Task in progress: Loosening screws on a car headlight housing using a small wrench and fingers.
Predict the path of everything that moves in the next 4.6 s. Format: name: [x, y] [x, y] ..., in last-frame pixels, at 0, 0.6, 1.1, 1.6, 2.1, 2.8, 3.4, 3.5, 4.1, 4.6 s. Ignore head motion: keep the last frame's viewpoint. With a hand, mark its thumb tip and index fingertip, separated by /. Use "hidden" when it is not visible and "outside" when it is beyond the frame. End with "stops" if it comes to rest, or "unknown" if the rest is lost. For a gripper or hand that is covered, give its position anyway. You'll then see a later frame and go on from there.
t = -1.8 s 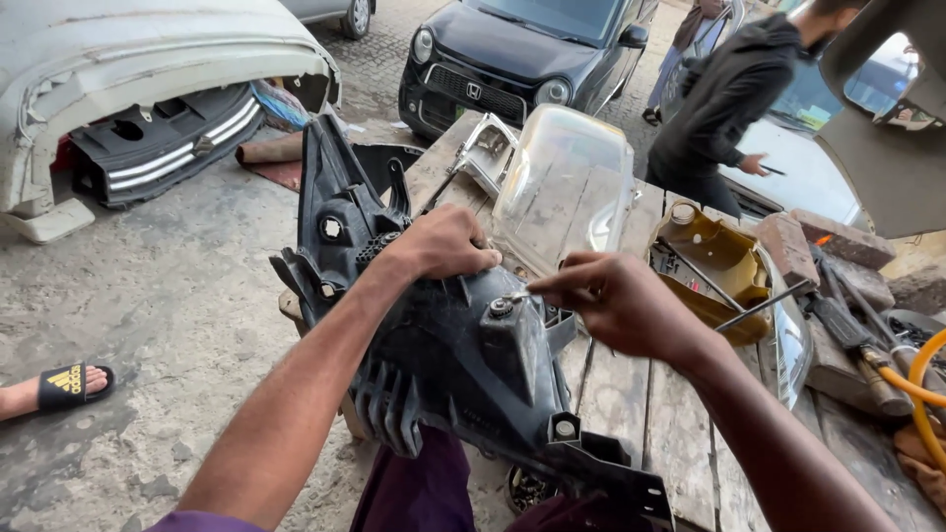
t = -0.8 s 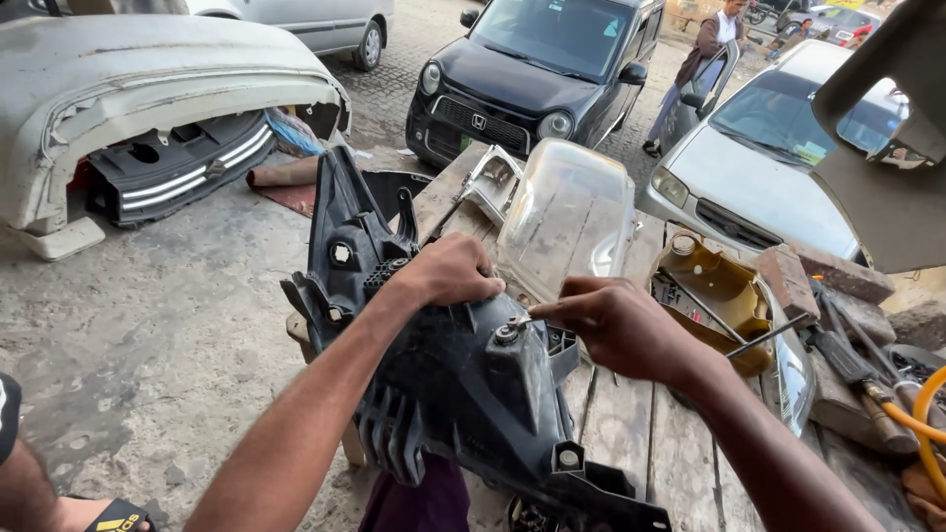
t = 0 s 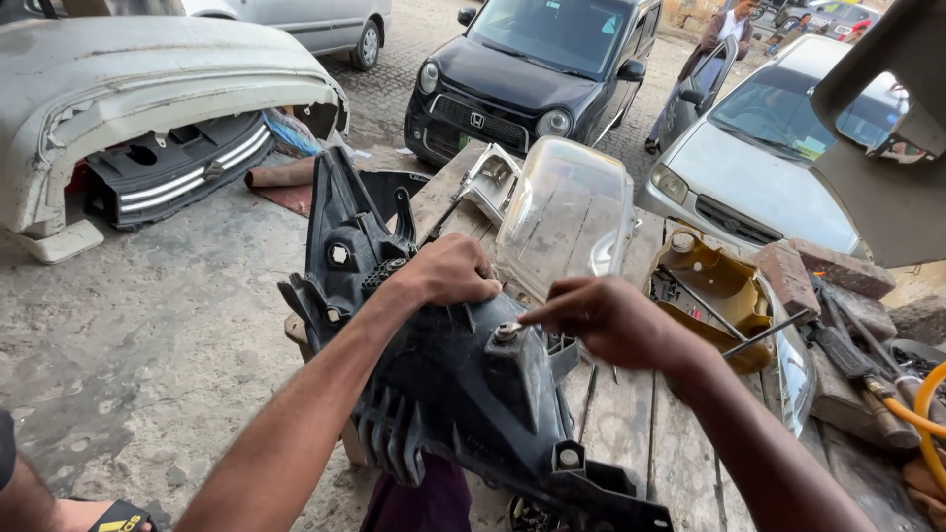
right hand: [547, 329]/[519, 328] [563, 346]/[517, 339] [538, 318]/[515, 315] [571, 353]/[523, 341] [533, 315]/[514, 314] [571, 350]/[538, 355] [534, 315]/[518, 314] [538, 308]/[520, 306] [569, 354]/[536, 354] [538, 313]/[522, 315]

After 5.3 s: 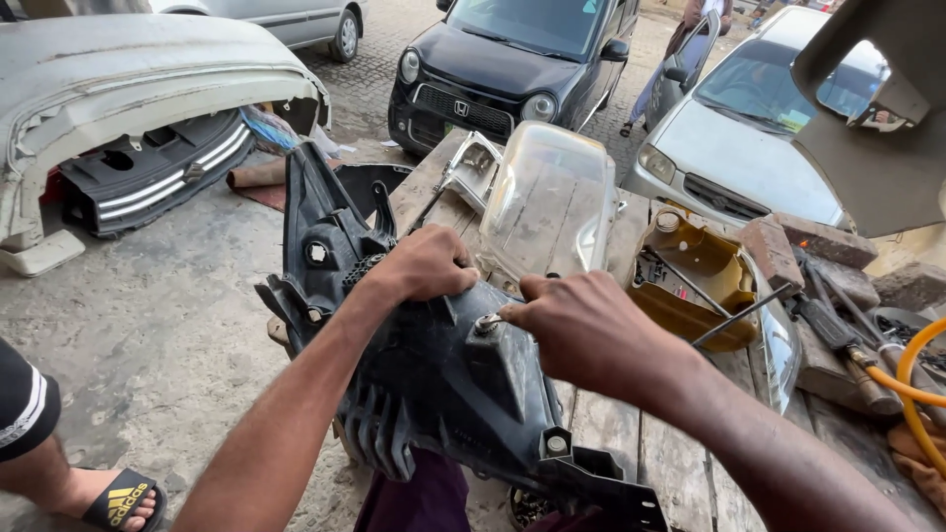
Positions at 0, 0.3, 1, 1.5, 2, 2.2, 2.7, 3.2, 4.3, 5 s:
small metal wrench: [506, 318] [508, 305] [508, 317] [518, 285] [513, 317] [509, 317] [509, 296] [511, 315] [509, 316] [519, 309]
right hand: [561, 324]/[510, 331] [520, 305]/[497, 306] [556, 325]/[522, 335] [542, 288]/[516, 290] [552, 319]/[516, 327] [542, 326]/[519, 342] [531, 290]/[514, 292] [546, 316]/[515, 330] [551, 325]/[516, 334] [543, 300]/[515, 307]

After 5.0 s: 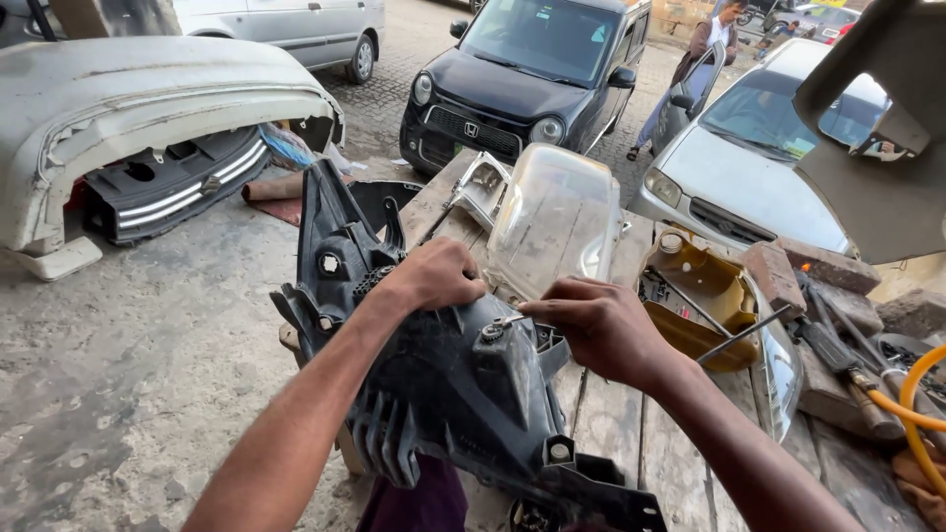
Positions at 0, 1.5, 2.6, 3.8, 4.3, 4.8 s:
black headlight housing: [443, 378] [447, 371] [502, 209] [524, 243] [472, 323] [468, 342]
small metal wrench: [522, 316] [586, 330] [616, 193] [647, 268] [586, 232] [536, 284]
left hand: [474, 283]/[453, 295] [570, 468]/[584, 429] [492, 281]/[528, 126] [570, 263]/[544, 224] [559, 408]/[588, 379] [574, 455]/[597, 426]
right hand: [545, 308]/[518, 314] [597, 342]/[580, 322] [570, 245]/[590, 176] [611, 244]/[606, 229] [597, 260]/[570, 244] [548, 294]/[524, 285]

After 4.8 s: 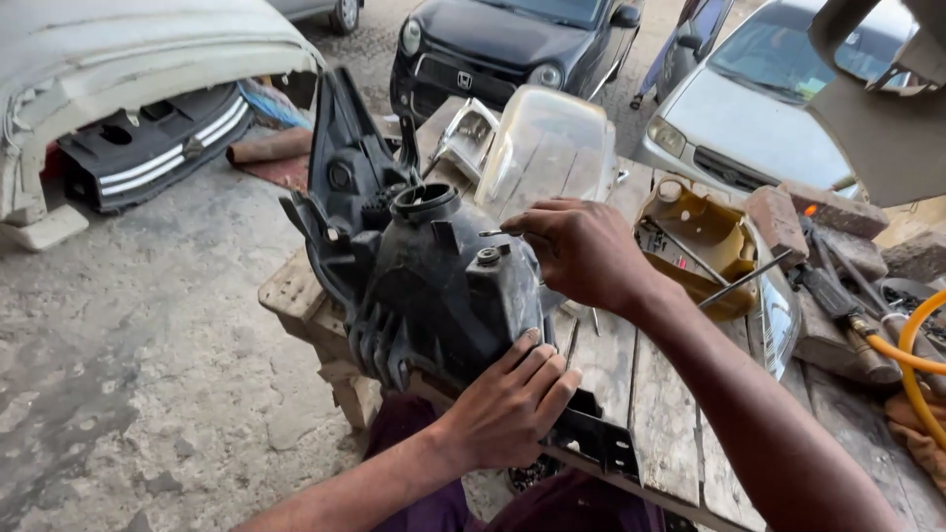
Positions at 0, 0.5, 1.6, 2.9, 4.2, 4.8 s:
black headlight housing: [440, 296] [440, 287] [451, 298] [450, 308] stops
small metal wrench: [510, 232] [507, 251] [511, 243] [518, 237] [541, 240] [516, 261]
left hand: [550, 406]/[574, 377] [578, 462]/[573, 377] [464, 221]/[476, 213] [468, 222]/[474, 201] [479, 236]/[460, 220] [480, 237]/[459, 217]
right hand: [523, 242]/[497, 233] [564, 271]/[499, 257] [526, 245]/[498, 246] [543, 242]/[512, 242] [569, 256]/[533, 249] [567, 309]/[530, 285]

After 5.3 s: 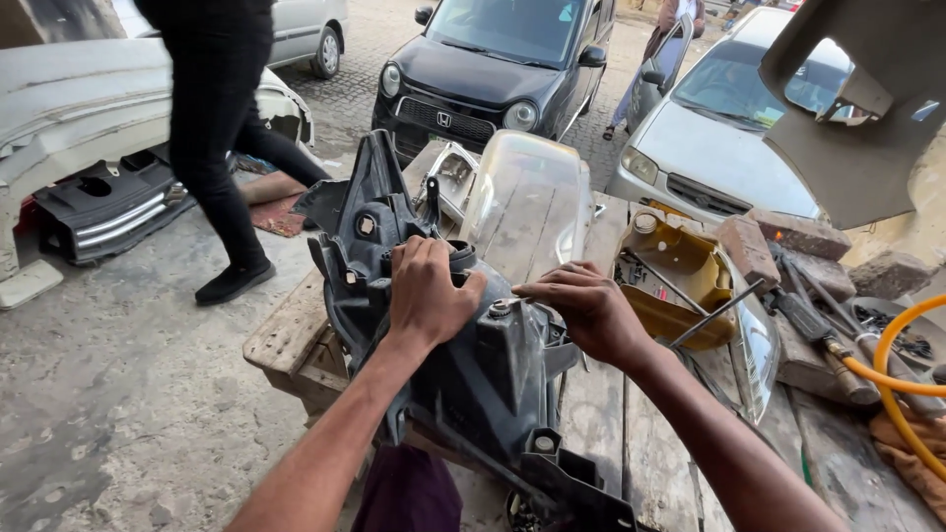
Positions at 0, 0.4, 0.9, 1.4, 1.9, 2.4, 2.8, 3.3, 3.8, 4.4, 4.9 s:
right hand: [543, 296]/[519, 298] [567, 335]/[532, 324] [542, 291]/[519, 300] [562, 327]/[531, 321] [558, 352]/[540, 335] [548, 298]/[521, 299] [559, 341]/[534, 329] [553, 349]/[527, 326] [553, 292]/[526, 295] [559, 353]/[546, 341] [549, 300]/[522, 309]

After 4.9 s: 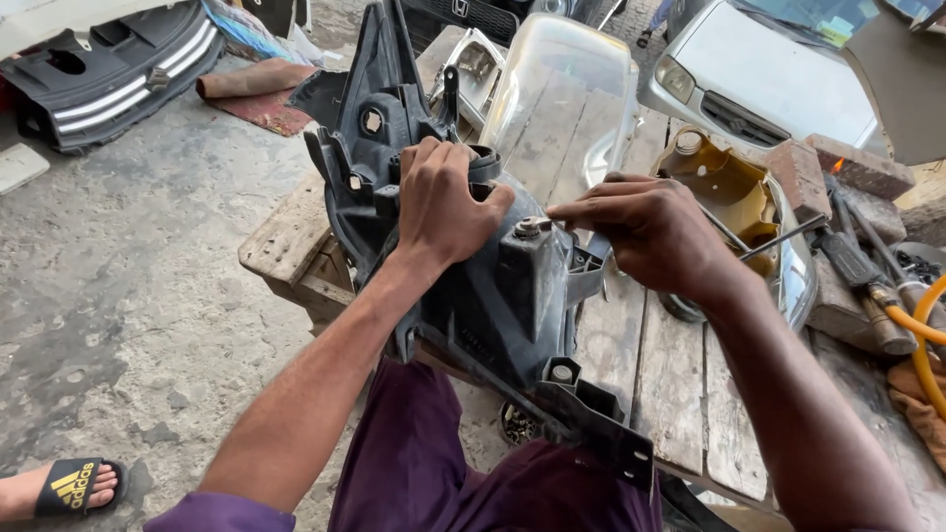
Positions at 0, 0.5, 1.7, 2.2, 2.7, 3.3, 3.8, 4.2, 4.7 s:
small metal wrench: [554, 220] [553, 219] [545, 226] [554, 217] [540, 220] [555, 219] [523, 221] [533, 225] [548, 218]
right hand: [588, 221]/[557, 229] [599, 235]/[553, 231] [594, 256]/[551, 243] [598, 238]/[560, 230] [588, 245]/[554, 232] [617, 243]/[567, 227] [560, 266]/[552, 249] [569, 261]/[550, 236] [599, 231]/[552, 226]

